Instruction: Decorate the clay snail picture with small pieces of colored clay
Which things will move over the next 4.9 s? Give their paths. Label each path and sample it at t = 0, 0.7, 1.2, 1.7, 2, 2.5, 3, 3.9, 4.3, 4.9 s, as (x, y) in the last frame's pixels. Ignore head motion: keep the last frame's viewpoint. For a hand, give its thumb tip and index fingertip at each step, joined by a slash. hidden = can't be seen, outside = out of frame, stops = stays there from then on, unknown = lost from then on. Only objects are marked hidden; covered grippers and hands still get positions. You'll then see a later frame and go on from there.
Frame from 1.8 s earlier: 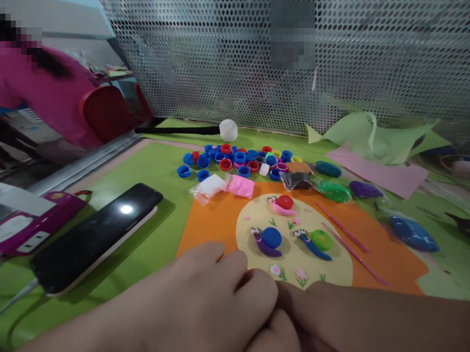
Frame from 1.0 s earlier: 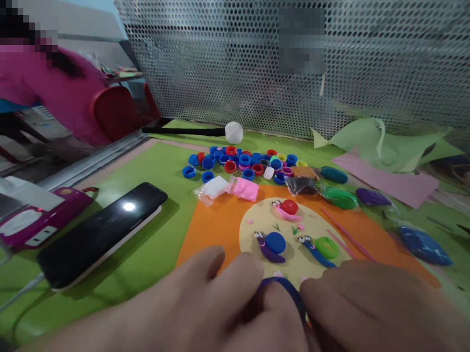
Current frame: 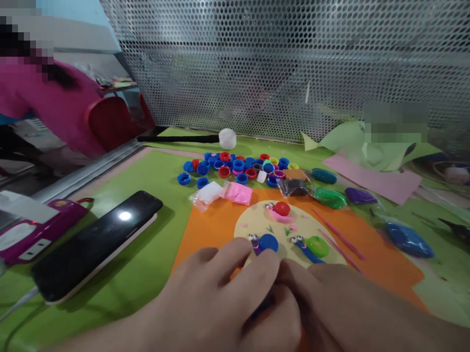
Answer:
large blue bottle cap: (261, 308) (245, 249) (273, 281) (249, 237) (256, 254) (263, 278) (261, 295) (273, 302) (277, 298) (279, 297)
left hand: (267, 290)/(272, 300) (254, 268)/(260, 261) (268, 291)/(262, 298) (255, 243)/(263, 247) (245, 237)/(264, 255) (255, 295)/(281, 252) (267, 281)/(271, 252) (304, 345)/(285, 276) (281, 316)/(283, 266) (280, 324)/(280, 272)
right hand: (284, 304)/(269, 291) (275, 275)/(273, 274) (286, 282)/(296, 285) (297, 242)/(318, 264) (304, 290)/(330, 336) (298, 297)/(291, 300) (298, 306)/(283, 322) (288, 296)/(304, 324) (287, 309)/(276, 326) (291, 298)/(285, 322)

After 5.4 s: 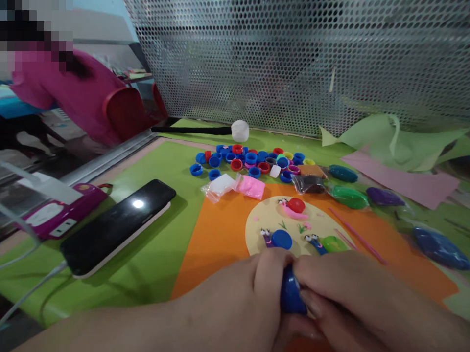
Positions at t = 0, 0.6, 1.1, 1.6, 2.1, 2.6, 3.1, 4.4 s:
large blue bottle cap: (292, 291) (298, 303) (295, 297) (294, 298) (298, 301) (288, 279) (286, 284) (298, 299)
left hand: (299, 323)/(287, 280) (324, 326)/(311, 299) (326, 341)/(300, 278) (321, 345)/(301, 282) (321, 301)/(329, 274) (308, 308)/(296, 261) unknown
right hand: (316, 288)/(314, 317) (315, 278)/(301, 299) (299, 299)/(299, 303) (304, 293)/(315, 302) (318, 289)/(329, 305) (313, 281)/(315, 303) (299, 284)/(289, 296) (291, 286)/(315, 302)

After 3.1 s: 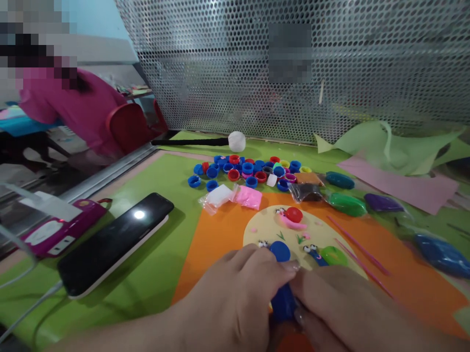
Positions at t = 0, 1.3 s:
large blue bottle cap: (283, 301) (294, 318)
right hand: (296, 301)/(287, 315) (287, 304)/(311, 322)

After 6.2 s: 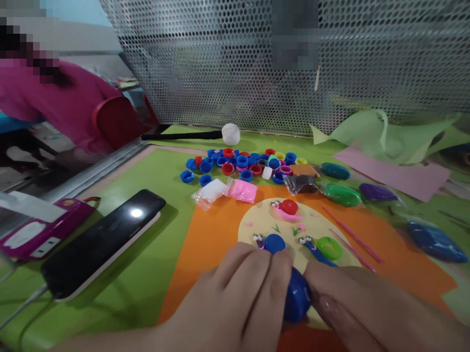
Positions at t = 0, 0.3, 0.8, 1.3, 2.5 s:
large blue bottle cap: (295, 295) (292, 292) (292, 280) (287, 275) (290, 286)
left hand: (292, 308)/(297, 261) (286, 301)/(282, 258) (304, 301)/(284, 257) (270, 274)/(277, 248) (271, 278)/(279, 261)
right hand: (310, 286)/(300, 301) (323, 280)/(304, 295) (324, 272)/(306, 290) (325, 279)/(305, 293) (294, 275)/(311, 290)

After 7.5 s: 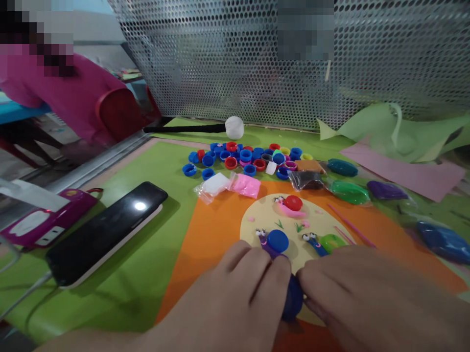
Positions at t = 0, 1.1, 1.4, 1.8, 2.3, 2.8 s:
large blue bottle cap: (292, 297) (295, 282) (314, 281) (322, 304) (318, 314) (319, 341)
left hand: (274, 300)/(284, 270) (301, 297)/(307, 261) (301, 303)/(312, 251) (289, 298)/(280, 288) (280, 299)/(266, 337) (288, 322)/outside
right hand: (335, 291)/(325, 314) (320, 272)/(325, 279) (296, 306)/(277, 255) (298, 334)/(310, 301) (297, 336)/(300, 298) outside/(274, 330)

